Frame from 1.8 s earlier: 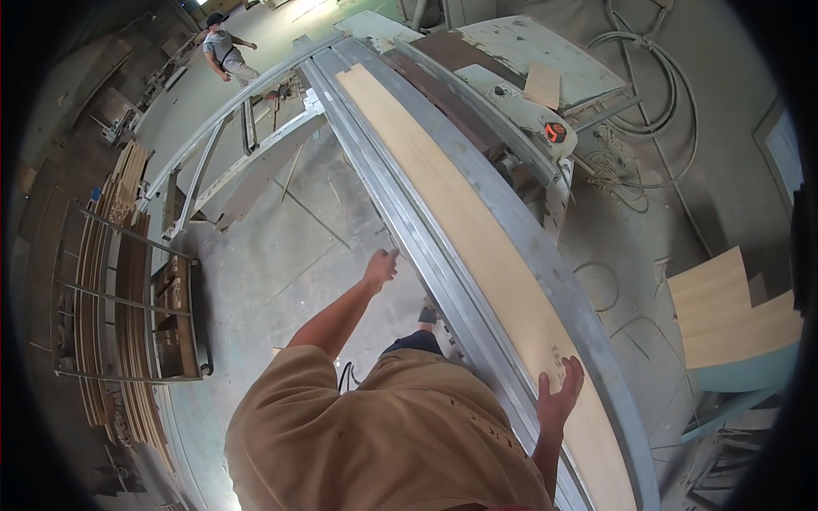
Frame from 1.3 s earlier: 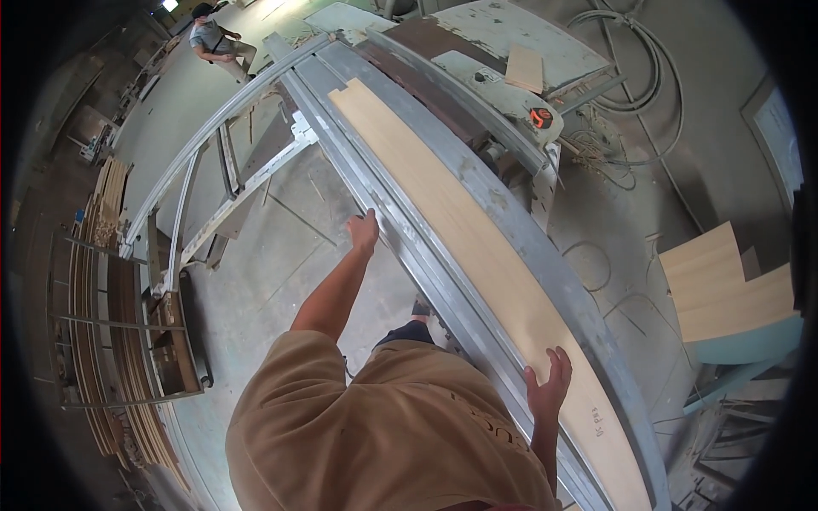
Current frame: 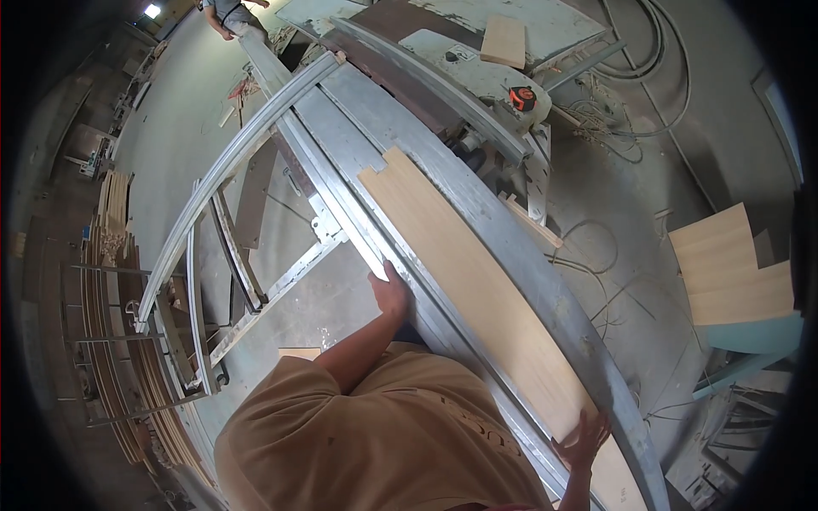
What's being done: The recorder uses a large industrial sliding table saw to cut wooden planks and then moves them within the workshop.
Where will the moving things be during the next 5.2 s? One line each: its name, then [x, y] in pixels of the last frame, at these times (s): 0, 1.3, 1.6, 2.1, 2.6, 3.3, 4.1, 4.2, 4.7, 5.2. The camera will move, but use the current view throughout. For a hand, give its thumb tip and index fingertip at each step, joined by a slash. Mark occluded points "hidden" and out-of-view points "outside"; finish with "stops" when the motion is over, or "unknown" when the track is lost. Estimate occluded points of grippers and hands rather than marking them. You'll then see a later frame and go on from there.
long notched wooden plank: [511, 319] [554, 249] [553, 246] [544, 232] [535, 216] [518, 194] [515, 180] [512, 176] [497, 158] [501, 165]
metal sliding saw carriage: [467, 330] [469, 312] stops
left hand: [387, 262]/[375, 271] [469, 130]/[428, 119] [465, 123]/[424, 113] [454, 109]/[413, 101] [447, 100]/[409, 92] [455, 106]/[417, 97] unknown
right hand: [555, 442]/[587, 410] [590, 370]/[616, 328] [593, 365]/[619, 321] [589, 357]/[616, 312] [573, 345]/[600, 304] [547, 294]/[556, 267] [534, 259]/[540, 236] unknown

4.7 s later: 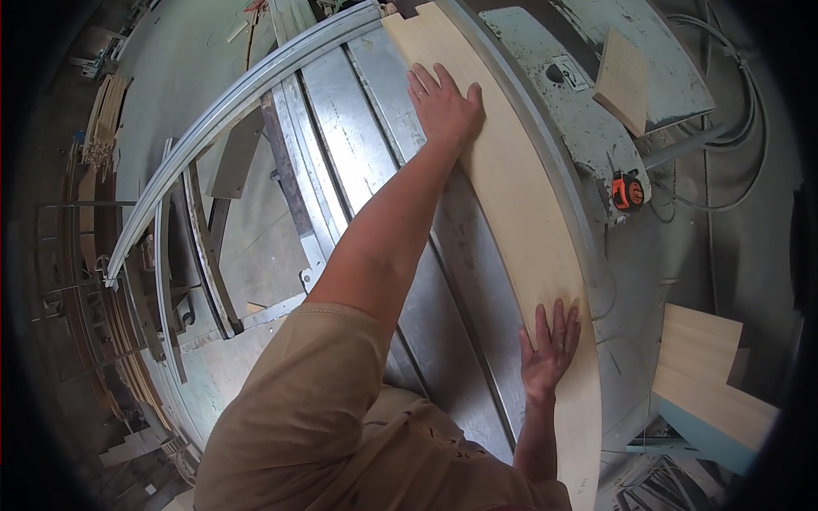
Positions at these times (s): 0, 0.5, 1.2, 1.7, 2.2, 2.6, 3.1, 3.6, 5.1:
long notched wooden plank: [537, 233] [533, 228] [535, 229] [523, 210] [523, 204] [525, 209] [521, 209] [513, 216] [544, 304]
metal sliding saw carriage: [435, 319] [435, 319] [435, 319] [432, 283] [419, 266] [423, 264] [416, 260] [407, 266] [432, 332]
left hand: [475, 86]/[432, 63] [473, 85]/[432, 63] [468, 82]/[430, 63] [463, 78]/[427, 62] [452, 70]/[417, 55] [452, 65]/[416, 53] [444, 56]/[407, 45] [455, 102]/[428, 80] [506, 173]/[479, 150]

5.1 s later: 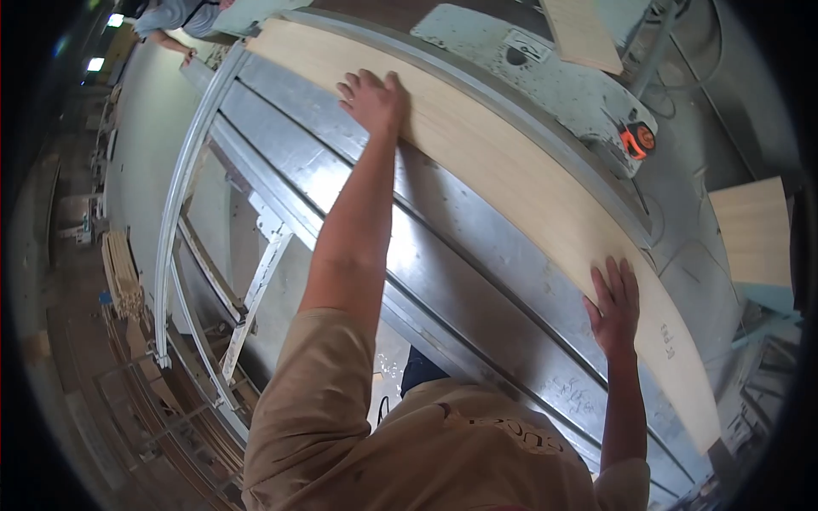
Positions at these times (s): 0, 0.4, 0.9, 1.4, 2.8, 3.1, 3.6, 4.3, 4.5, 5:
long notched wooden plank: [492, 160] [507, 173] [521, 186] [550, 205] [594, 261] [614, 287] [628, 304] [656, 335] [655, 343] [667, 369]
metal sliding saw carriage: [422, 255] [428, 259] [437, 273] [457, 298] [526, 356] [546, 371] [565, 400] [599, 427] [600, 425] [609, 435]
left hand: [394, 75]/[367, 74] [390, 70]/[361, 68] [391, 73]/[365, 74] [562, 202]/[518, 172] [557, 191]/[513, 166] [547, 185]/[504, 159] [545, 182]/[506, 166] [658, 320]/[640, 305] [652, 317]/[635, 303] [652, 319]/[633, 308]
right hand: [589, 301]/[596, 271] [585, 301]/[594, 272] [578, 301]/[589, 270] [575, 296]/[584, 267] [651, 387]/[661, 372] [649, 389]/[661, 374] [647, 389]/[660, 375] [644, 387]/[657, 372] [654, 401]/[668, 389] [673, 431]/[684, 422]

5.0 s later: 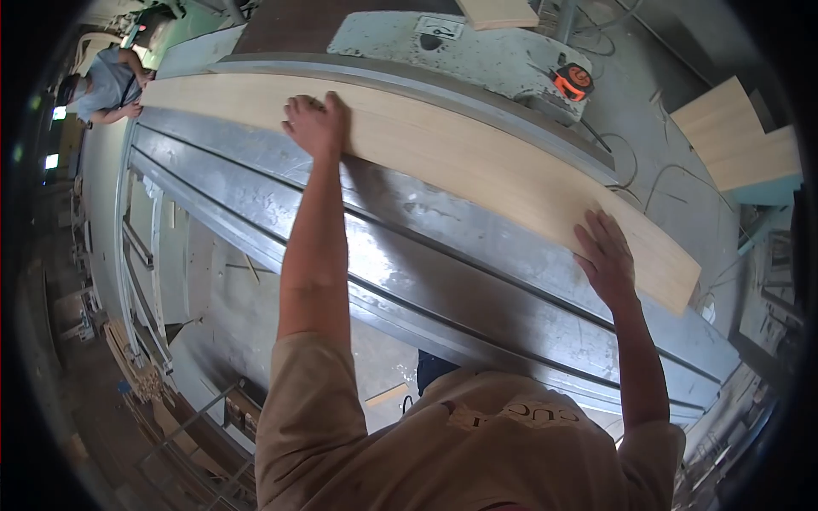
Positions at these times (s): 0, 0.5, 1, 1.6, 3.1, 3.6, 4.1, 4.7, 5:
long notched wooden plank: [377, 124] [417, 138] [442, 146] [497, 168] [577, 220] [582, 219] [604, 219] [613, 215] [621, 217]
metal sliding saw carriage: [403, 262] [439, 281] [478, 299] [529, 323] [570, 337] [566, 339] [575, 345] [578, 349] [584, 352]
left hand: [331, 96]/[308, 101] [324, 91]/[305, 99] [450, 132]/[403, 121] [520, 161]/[482, 149] [483, 154]/[450, 153] [494, 149]/[463, 151] [542, 171]/[507, 172] [553, 172]/[514, 170] [562, 175]/[525, 176]
right hand: [580, 259]/[580, 230] [574, 257]/[575, 227] [570, 254]/[570, 224] [576, 257]/[577, 226] [645, 298]/[641, 282] [648, 293]/[646, 287] [654, 292]/[653, 286] [657, 292]/[656, 288] [663, 293]/[660, 292]

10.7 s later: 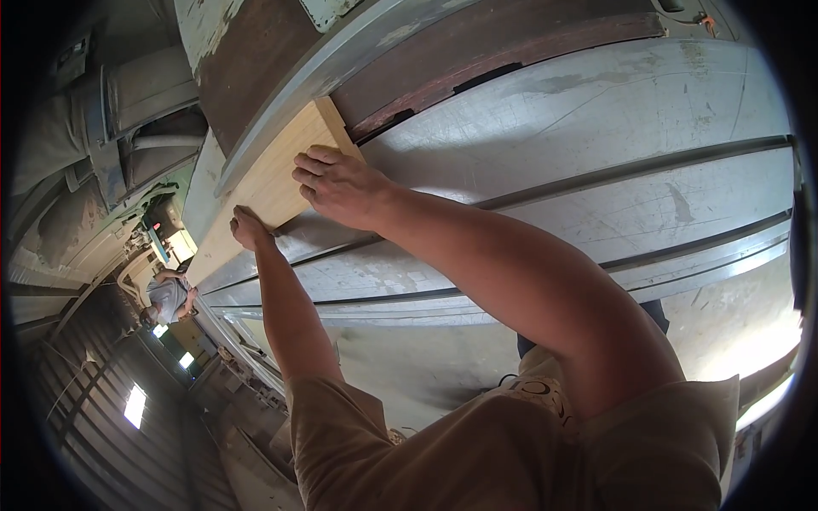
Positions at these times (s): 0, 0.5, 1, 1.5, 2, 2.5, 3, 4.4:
long notched wooden plank: [254, 195] [258, 192] [243, 217] [250, 212] [256, 204] [237, 222] [238, 224] [244, 224]
metal sliding saw carriage: [386, 263] [389, 261] [395, 250] [411, 251] [413, 250] [370, 248] [375, 255] [367, 250]
left hand: [234, 205]/[243, 209] [236, 203]/[244, 208] [247, 198]/[251, 208] [243, 201]/[243, 212] [244, 199]/[247, 208] [252, 188]/[245, 203] [273, 215]/[257, 218] [268, 230]/[226, 205]
right hand: [325, 194]/[325, 184] [325, 191]/[327, 183] [339, 183]/[319, 179] [333, 187]/[312, 183] [334, 187]/[317, 180] [353, 174]/[333, 168] [550, 282]/[538, 269] [529, 242]/[542, 242]

